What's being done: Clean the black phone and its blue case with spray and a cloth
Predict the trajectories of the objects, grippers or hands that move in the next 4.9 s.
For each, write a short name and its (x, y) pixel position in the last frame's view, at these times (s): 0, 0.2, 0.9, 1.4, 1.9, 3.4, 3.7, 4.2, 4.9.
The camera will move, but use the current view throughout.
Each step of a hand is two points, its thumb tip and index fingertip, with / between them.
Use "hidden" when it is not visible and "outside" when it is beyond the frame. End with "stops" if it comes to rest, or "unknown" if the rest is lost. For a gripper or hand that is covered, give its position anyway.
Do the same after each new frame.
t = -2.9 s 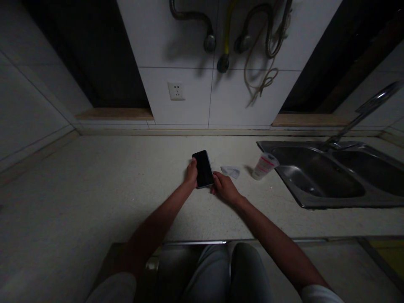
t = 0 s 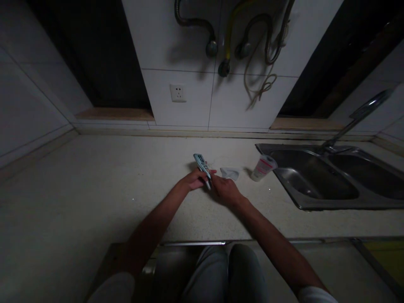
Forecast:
black smartphone: (202, 171) (202, 172) (202, 173) (205, 174) (200, 168) (193, 171) (193, 175) stops
blue phone case: (203, 169) (203, 169) (208, 166) (225, 167) (217, 175) (215, 178) stops
small grey cloth: (230, 173) (230, 173) (230, 173) (230, 173) (230, 173) (230, 173) (230, 173) (226, 173) (217, 182)
left hand: (206, 180)/(209, 168) (205, 181)/(209, 167) (202, 179)/(209, 170) (210, 167)/(211, 170) (207, 161)/(202, 166) (200, 171)/(188, 169) (201, 172)/(188, 167) (197, 166)/(190, 162) (220, 173)/(223, 171)
right hand: (212, 184)/(207, 176) (211, 183)/(208, 176) (213, 179)/(212, 172) (232, 167)/(228, 167) (222, 177)/(223, 183) (221, 185)/(223, 190) (220, 188)/(222, 193) (226, 178)/(227, 176) (221, 176)/(217, 176)

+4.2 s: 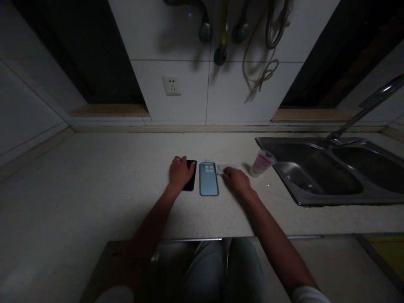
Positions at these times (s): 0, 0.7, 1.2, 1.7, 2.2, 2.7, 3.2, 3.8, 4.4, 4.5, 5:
small grey cloth: (223, 169) (212, 180) (213, 177) (212, 181) (209, 187) (211, 194) (219, 187) (212, 180) (215, 185) stops
clear spray bottle with pink label: (261, 163) (261, 163) (260, 164) (244, 165) (228, 166) (225, 170) (231, 166) (238, 161) (233, 167) stops
left hand: (193, 163)/(186, 159) (215, 171)/(219, 168) (209, 168)/(218, 167) (212, 170)/(218, 171) (220, 175)/(220, 178) (225, 183)/(220, 187) (228, 191)/(227, 185) (210, 172)/(217, 167) (214, 174)/(219, 171) stops
right hand: (223, 175)/(225, 173) (216, 174)/(213, 174) (266, 156)/(283, 152) unknown

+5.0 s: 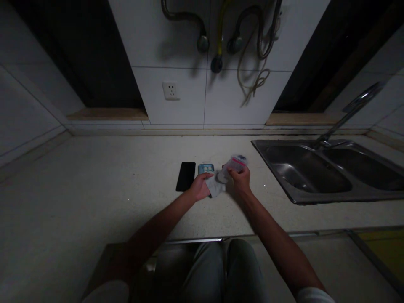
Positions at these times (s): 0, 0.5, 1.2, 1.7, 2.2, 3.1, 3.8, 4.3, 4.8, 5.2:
blue phone case: (206, 177) (206, 177) (206, 177) (206, 177) (206, 177) (206, 177) (206, 177) (206, 180) (206, 185) (213, 187)
small grey cloth: (215, 185) (212, 185) (210, 185) (210, 183) (208, 183) (206, 176) (212, 177) (225, 171) (218, 174) (223, 172)
clear spray bottle with pink label: (232, 168) (234, 164) (235, 165) (227, 169) (237, 166) (253, 162) stops
left hand: (213, 175)/(220, 171) (213, 175)/(217, 172) (212, 173)/(213, 174) (212, 173)/(213, 172) (212, 173)/(211, 172) (207, 167)/(206, 166) (212, 169)/(213, 165) (205, 175)/(203, 173) (206, 174)/(205, 165) (214, 179)/(214, 173)
right hand: (226, 168)/(229, 164) (233, 162)/(235, 158) (239, 159)/(239, 158) (220, 171)/(224, 163) unknown

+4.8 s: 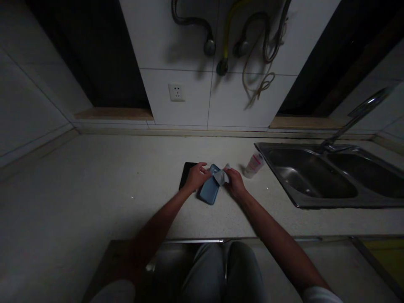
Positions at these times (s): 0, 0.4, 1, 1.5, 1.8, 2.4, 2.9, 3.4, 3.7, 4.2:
blue phone case: (210, 185) (219, 187) (215, 184) (218, 189) (219, 191) (216, 192) (213, 189) stops
small grey cloth: (222, 175) (226, 173) (231, 171) (231, 169) (217, 170) (214, 175) (211, 200) (216, 194) (216, 178) hidden
left hand: (209, 175)/(208, 165) (217, 180)/(218, 174) (206, 164)/(217, 168) (208, 164)/(222, 170) (210, 163)/(222, 168) (206, 163)/(221, 170) (204, 161)/(217, 170) stops
right hand: (224, 168)/(225, 173) (229, 166)/(231, 169) (235, 163)/(237, 169) (233, 165)/(233, 166) (215, 178)/(212, 175) (209, 185)/(204, 184) (213, 216)/(205, 215) (225, 202)/(217, 202) (218, 182)/(214, 182) (205, 180)/(204, 181)

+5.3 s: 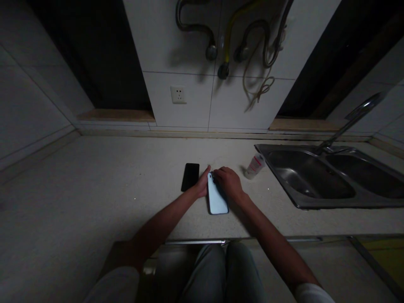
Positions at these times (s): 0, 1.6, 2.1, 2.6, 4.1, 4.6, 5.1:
small grey cloth: hidden (226, 197) (224, 198) (220, 218) hidden hidden hidden
left hand: (212, 165)/(217, 175) (213, 166)/(220, 172) (221, 174)/(219, 175) (219, 174)/(214, 170) (208, 166)/(217, 177) (206, 165)/(223, 172) (212, 166)/(225, 174)
right hand: (216, 176)/(213, 176) (234, 193)/(232, 194) (226, 189)/(225, 192) (226, 205)/(224, 208) (216, 177)/(212, 173) (205, 194)/(200, 192) (224, 173)/(222, 171)

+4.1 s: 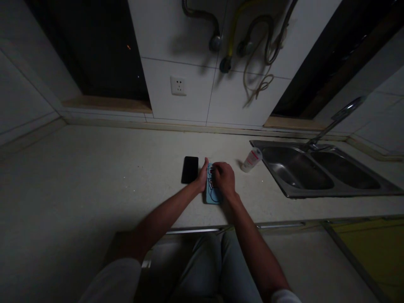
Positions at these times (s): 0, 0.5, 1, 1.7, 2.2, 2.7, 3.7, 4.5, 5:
blue phone case: (213, 184) (214, 179) (215, 183) (214, 183) (215, 181) (216, 184) (217, 178) (230, 176) (229, 179)
small grey cloth: hidden hidden hidden hidden (214, 196) (220, 191) (230, 181) (228, 177) (227, 174)
left hand: (207, 159)/(217, 170) (205, 158)/(222, 165) (211, 160)/(224, 167) (205, 158)/(223, 165) (206, 159)/(223, 168) (211, 160)/(225, 168) (216, 161)/(211, 156) (202, 161)/(205, 156) (199, 164)/(200, 159)
right hand: (216, 169)/(212, 166) (206, 186)/(200, 184) (224, 166)/(222, 164) (207, 181)/(201, 178) (217, 206)/(210, 204) (222, 171)/(218, 169) (222, 164)/(218, 170) (236, 162)/(234, 160) (225, 164)/(223, 163)

